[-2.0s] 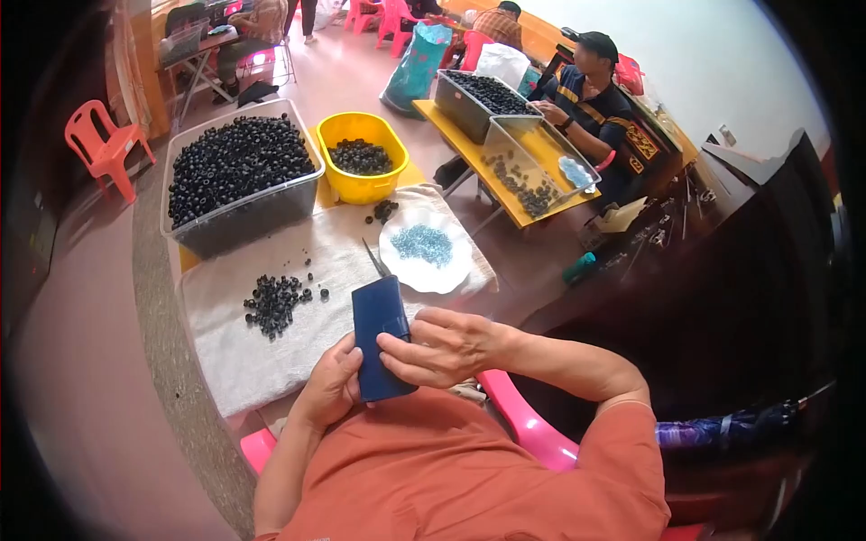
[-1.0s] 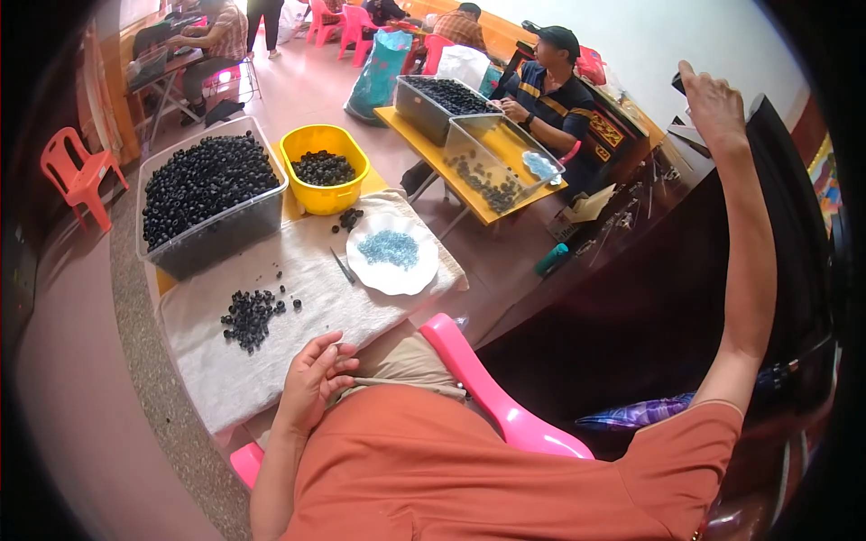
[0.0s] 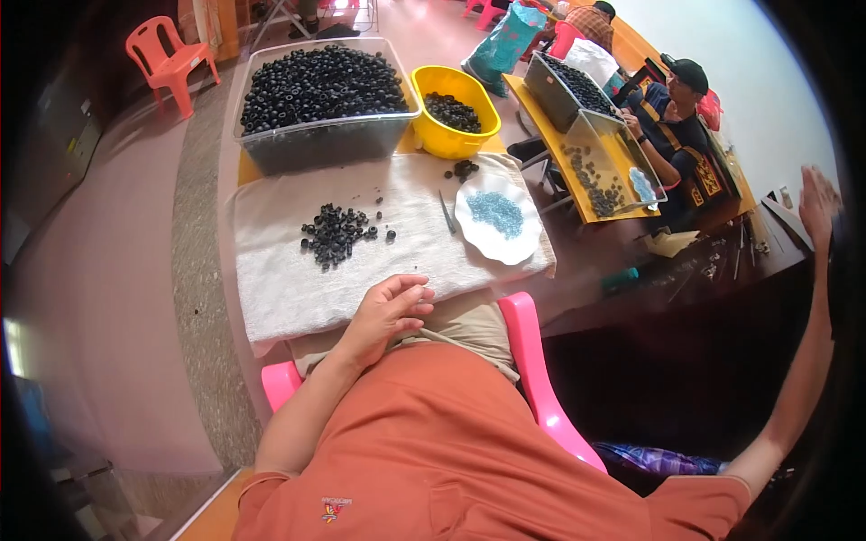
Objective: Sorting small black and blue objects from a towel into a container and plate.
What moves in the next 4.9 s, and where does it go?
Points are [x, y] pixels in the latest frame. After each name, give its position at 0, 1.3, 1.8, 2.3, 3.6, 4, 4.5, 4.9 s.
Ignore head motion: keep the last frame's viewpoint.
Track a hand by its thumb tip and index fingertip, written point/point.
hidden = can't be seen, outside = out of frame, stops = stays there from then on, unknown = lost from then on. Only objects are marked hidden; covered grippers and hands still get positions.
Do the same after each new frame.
left hand: [417, 287]/[425, 282] [479, 393]/[499, 375] [377, 278]/[375, 268] stops
right hand: [813, 198]/[810, 184] [391, 249]/[390, 240] [394, 229]/[389, 219] [409, 199]/[406, 190] [372, 229]/[366, 221] [362, 230]/[352, 221] [371, 230]/[368, 226] [369, 234]/[366, 231]

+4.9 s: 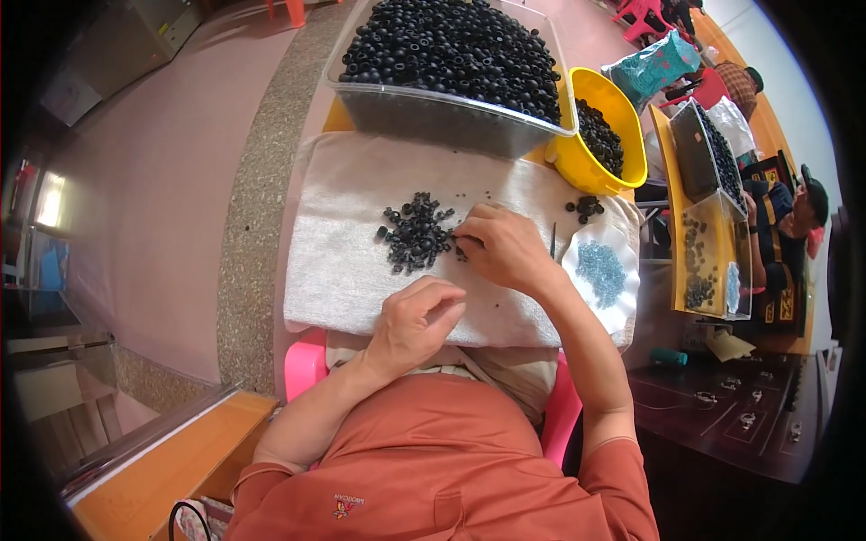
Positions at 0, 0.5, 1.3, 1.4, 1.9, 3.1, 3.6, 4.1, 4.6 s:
right hand: [468, 243]/[465, 237] [476, 245]/[472, 241] [451, 253]/[448, 233] [449, 252]/[448, 233] [462, 248]/[457, 235] [451, 241]/[451, 236] [452, 296]/[457, 282] [455, 297]/[455, 281] [580, 299]/[582, 289]

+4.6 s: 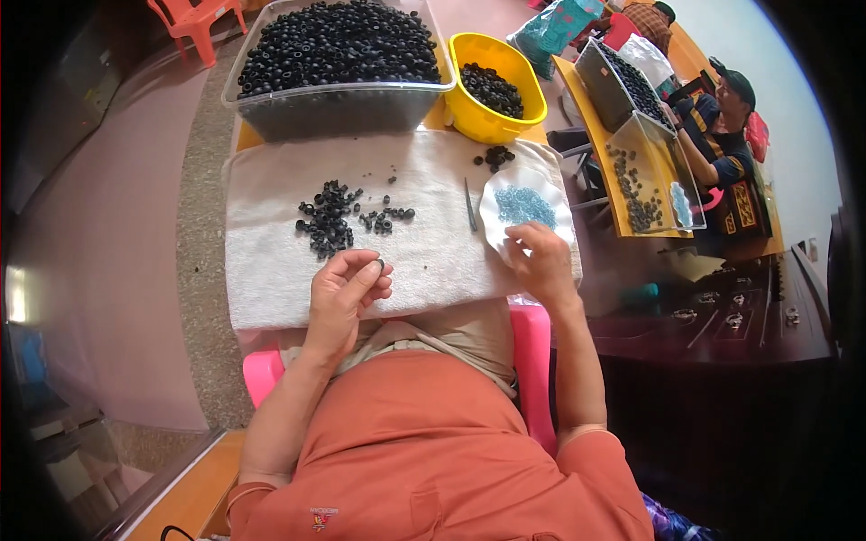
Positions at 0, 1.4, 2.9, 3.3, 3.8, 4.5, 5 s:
small black round cap: [380, 265] [386, 265] [402, 277] stops
left hand: [372, 267]/[376, 257] [379, 268]/[382, 258] [396, 283]/[392, 275] [389, 277]/[386, 271] stops
right hand: [512, 244]/[510, 233] [516, 250]/[514, 246] [414, 283]/[409, 276] [411, 285]/[402, 277] [415, 250]/[411, 241] [405, 220]/[400, 208] [405, 222]/[404, 212]

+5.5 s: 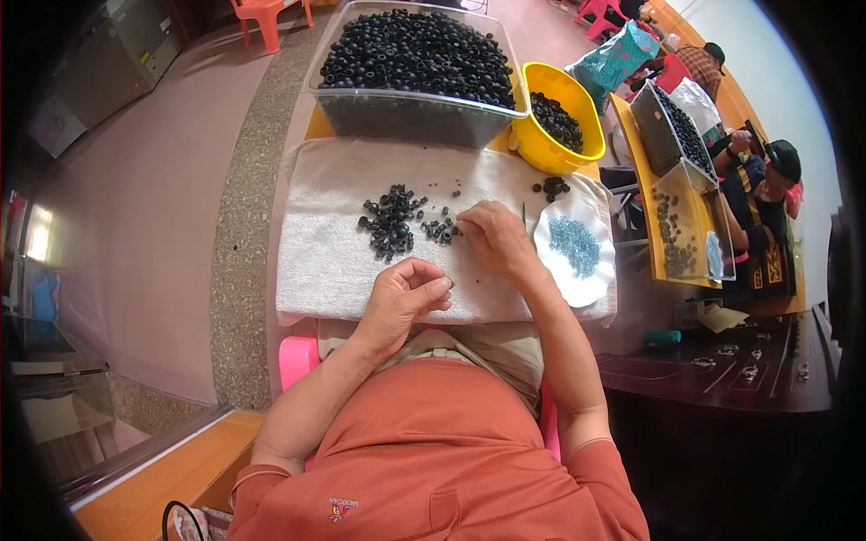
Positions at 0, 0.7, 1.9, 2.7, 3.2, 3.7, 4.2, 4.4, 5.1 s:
tiny black insert: hidden [476, 210] [476, 240] [450, 271] [448, 274] [447, 277] hidden hidden hidden
right hand: [467, 226]/[467, 222] [477, 215]/[473, 213] [480, 248]/[477, 240] [457, 281]/[454, 273] [453, 286]/[452, 275] [452, 288]/[452, 276] [453, 290]/[450, 279] [453, 291]/[451, 277] [447, 290]/[460, 270]

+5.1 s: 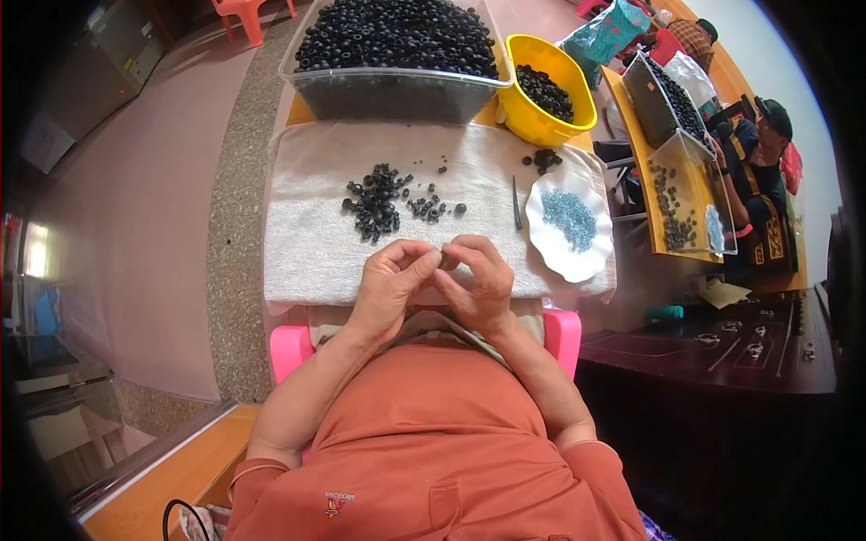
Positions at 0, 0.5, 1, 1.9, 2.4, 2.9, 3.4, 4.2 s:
small black round cap: hidden hidden hidden hidden hidden [433, 218] [438, 249] [434, 258]
right hand: [437, 269]/[448, 248] [439, 270]/[452, 248] [438, 267]/[447, 250] [513, 164]/[520, 148] [450, 221]/[447, 202] [443, 225]/[440, 212] [448, 258]/[446, 243] [439, 269]/[442, 257]

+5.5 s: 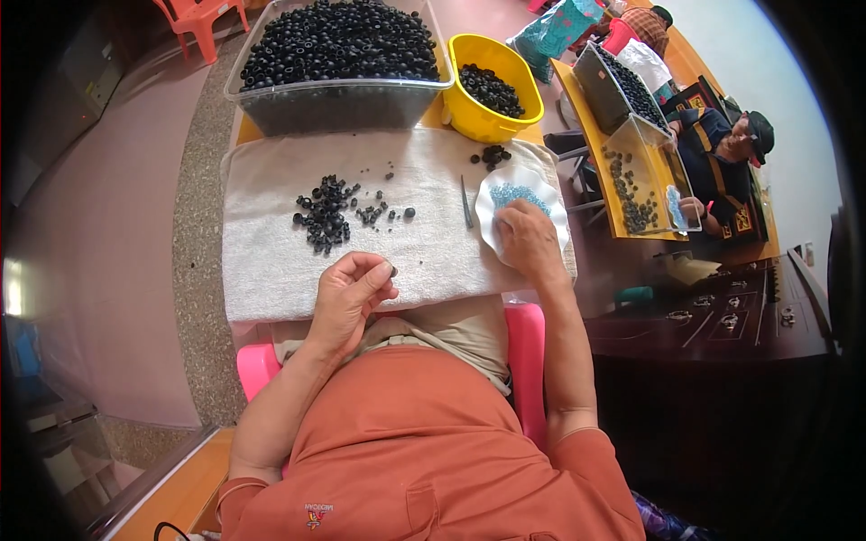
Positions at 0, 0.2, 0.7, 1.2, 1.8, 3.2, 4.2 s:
left hand: [384, 268]/[383, 264] [384, 267]/[383, 265] [385, 268]/[384, 265] [385, 267]/[384, 265] [385, 268]/[384, 266] [397, 278]/[400, 274] [402, 285]/[405, 280]
right hand: [504, 222]/[501, 217] [505, 223]/[504, 223] [506, 227]/[505, 226] [511, 231]/[512, 223] [523, 222]/[516, 211] [436, 270]/[426, 266] [413, 282]/[408, 274]

